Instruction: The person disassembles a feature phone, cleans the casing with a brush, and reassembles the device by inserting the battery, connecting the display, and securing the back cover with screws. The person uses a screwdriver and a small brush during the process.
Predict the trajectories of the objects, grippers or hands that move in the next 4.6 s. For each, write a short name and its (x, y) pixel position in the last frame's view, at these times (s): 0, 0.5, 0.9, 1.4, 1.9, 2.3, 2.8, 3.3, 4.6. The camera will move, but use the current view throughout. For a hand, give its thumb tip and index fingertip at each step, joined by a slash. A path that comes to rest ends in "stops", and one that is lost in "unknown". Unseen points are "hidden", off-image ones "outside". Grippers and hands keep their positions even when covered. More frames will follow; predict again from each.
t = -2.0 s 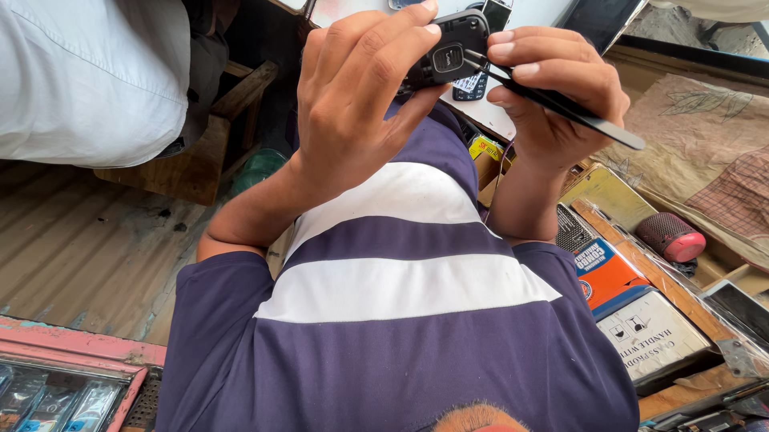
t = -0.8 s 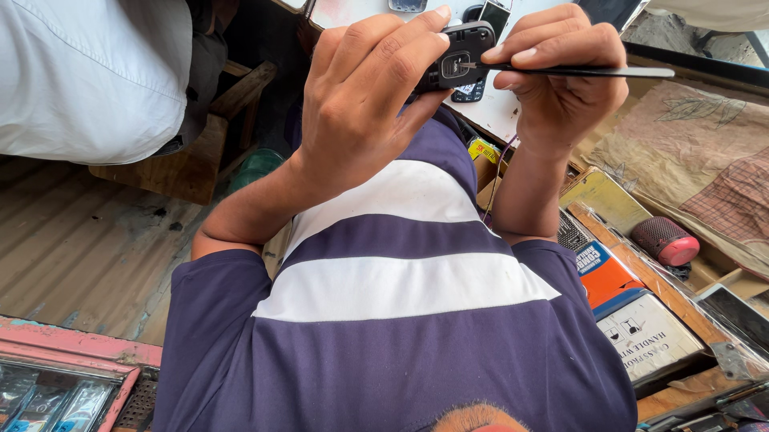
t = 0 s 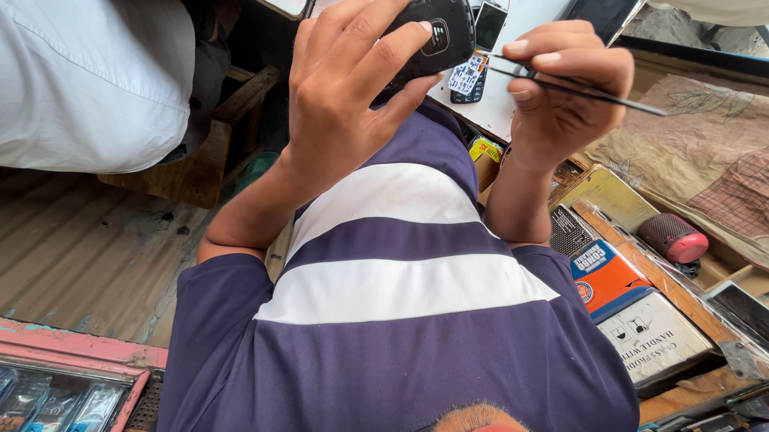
black plastic phone casing: (423, 46) (413, 69) (423, 73) (442, 78) (449, 81) (451, 83) (453, 84) (442, 84) (460, 85)
black tweezers: (567, 86) (589, 93) (565, 85) (580, 80) (597, 68) (598, 55) (604, 43) (613, 72) (615, 54)
left hand: (429, 76)/(420, 31) (388, 68)/(411, 32) (391, 62)/(417, 37) (413, 84)/(432, 31) (423, 98)/(432, 41) (425, 100)/(437, 42) (424, 95)/(441, 39) (409, 91)/(431, 31) (433, 91)/(447, 38)
right hand: (512, 83)/(556, 59) (489, 102)/(529, 75) (471, 87)/(512, 65) (486, 85)/(523, 61) (501, 72)/(532, 54) (512, 63)/(534, 47) (528, 54)/(536, 39) (512, 84)/(539, 60) (540, 60)/(550, 49)

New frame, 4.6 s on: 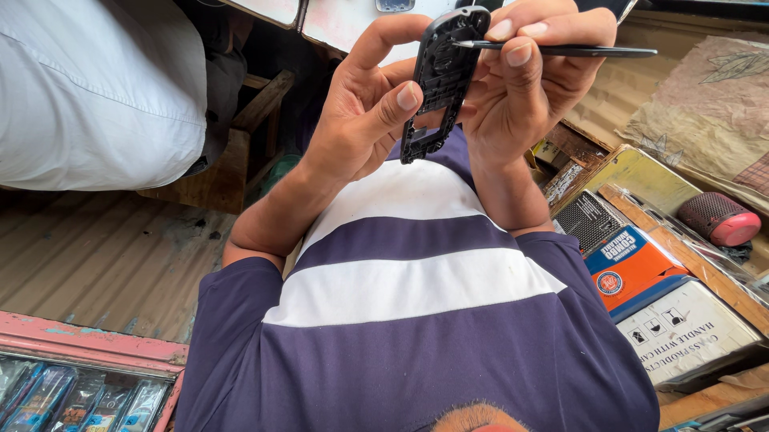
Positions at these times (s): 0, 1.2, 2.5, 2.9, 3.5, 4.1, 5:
black plastic phone casing: (442, 82) (378, 75) (252, 38) (276, 20) (318, 8) outside (335, 4)
black tweezers: (555, 49) (611, 9) outside outside outside hidden hidden
left hand: (413, 91)/(426, 34) (333, 65)/(368, 29) (191, 40)/(243, 17) (218, 13)/outside outside/(306, 9) outside/(311, 1) outside
right hand: (525, 48)/(537, 35) outside unknown

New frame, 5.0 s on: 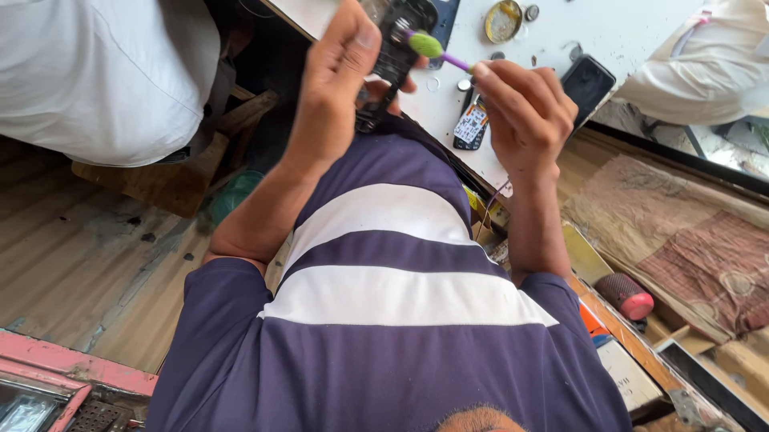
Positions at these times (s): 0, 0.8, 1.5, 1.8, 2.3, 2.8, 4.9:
black plastic phone casing: (392, 62) (400, 52) (405, 46) (414, 43) (407, 43) (403, 39) (541, 340)
purple and green toothbrush: (471, 70) (473, 85) (485, 57) (460, 82) (509, 59) (439, 49) hidden
left hand: (366, 25)/(386, 51) (407, 70)/(386, 38) (420, 63)/(392, 39) (419, 63)/(393, 42) (409, 60)/(390, 33) (415, 55)/(393, 25) (528, 334)/(545, 330)
right hand: (468, 80)/(467, 67) (485, 94)/(487, 80) (483, 89)/(481, 70) (488, 83)/(484, 67) (505, 81)/(507, 63) (452, 94)/(455, 73) unknown

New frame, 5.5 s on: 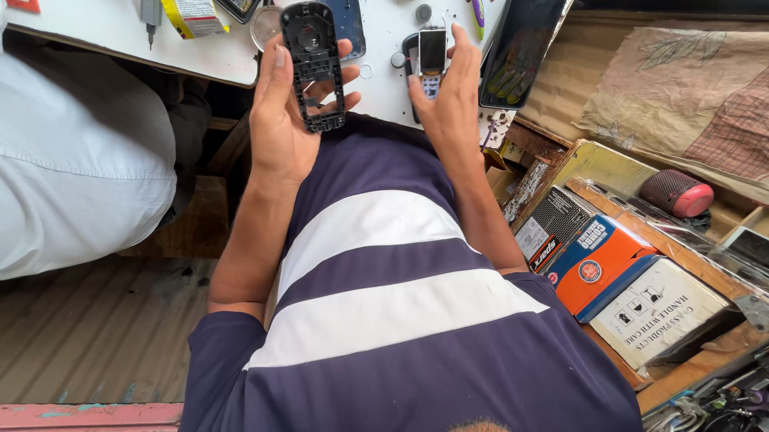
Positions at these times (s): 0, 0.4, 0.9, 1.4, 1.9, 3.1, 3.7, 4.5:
black plastic phone casing: (314, 67) (338, 71) (357, 61) (361, 47) (352, 46) (386, 121) (365, 73) (385, 92)
phone circuit board with display: (431, 67) (435, 54) (430, 66) (415, 72) (418, 71) (383, 102) (392, 82) (409, 87)
left hand: (275, 52)/(305, 26) (305, 52)/(340, 40) (369, 67)/(355, 28) (385, 60)/(362, 12) (321, 40)/(344, 9) (361, 43)/(404, 75) (379, 107)/(367, 36) (384, 118)/(381, 43)
right hand: (413, 78)/(458, 25) (437, 69)/(463, 18) (447, 69)/(437, 27) (420, 81)/(420, 45) (424, 84)/(426, 46) (410, 116)/(410, 60) (387, 120)/(409, 65) (407, 107)/(409, 65)

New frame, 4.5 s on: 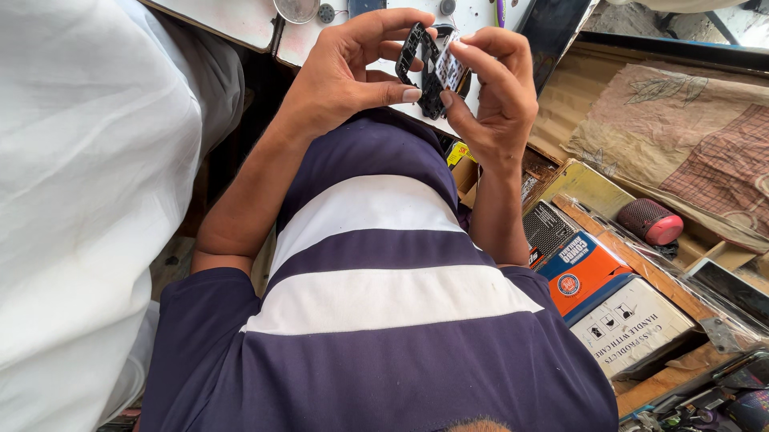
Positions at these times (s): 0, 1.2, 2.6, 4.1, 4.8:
black plastic phone casing: (423, 72) (423, 85) (423, 43) (422, 36) (420, 26)
phone circuit board with display: (449, 70) (425, 87) (424, 46) (421, 43) (417, 66)
left hand: (418, 98)/(429, 20) (420, 77)/(435, 40) (420, 89)/(415, 16) (386, 40)/(408, 17) (390, 42)/(405, 23)
right hand: (439, 92)/(454, 48) (434, 74)/(445, 44) (452, 56)/(478, 14) (433, 90)/(442, 73) (433, 77)/(447, 74)

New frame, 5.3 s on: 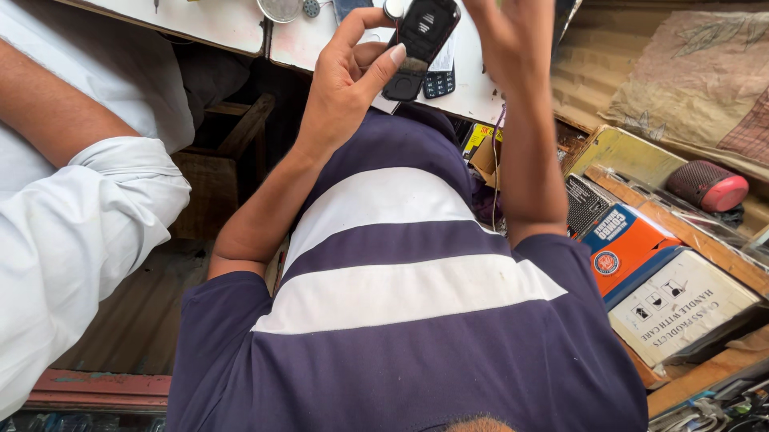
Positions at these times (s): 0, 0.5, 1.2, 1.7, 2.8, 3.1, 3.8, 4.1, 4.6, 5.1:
black plastic phone casing: (419, 41) (416, 52) (415, 53) (414, 51) (420, 51) (421, 52) (426, 48) (428, 51) (434, 57) (426, 65)
phone circuit board with display: (401, 82) (395, 87) (403, 86) (402, 86) (405, 88) (405, 89) (405, 86) (412, 87) (416, 91) (411, 99)
left hand: (400, 52)/(402, 23) (391, 49)/(406, 29) (393, 52)/(413, 26) (393, 49)/(412, 25) (409, 47)/(412, 35) (410, 50)/(412, 38) (408, 48)/(413, 37) (415, 52)/(420, 36) (416, 57)/(419, 42) (418, 53)/(419, 34)

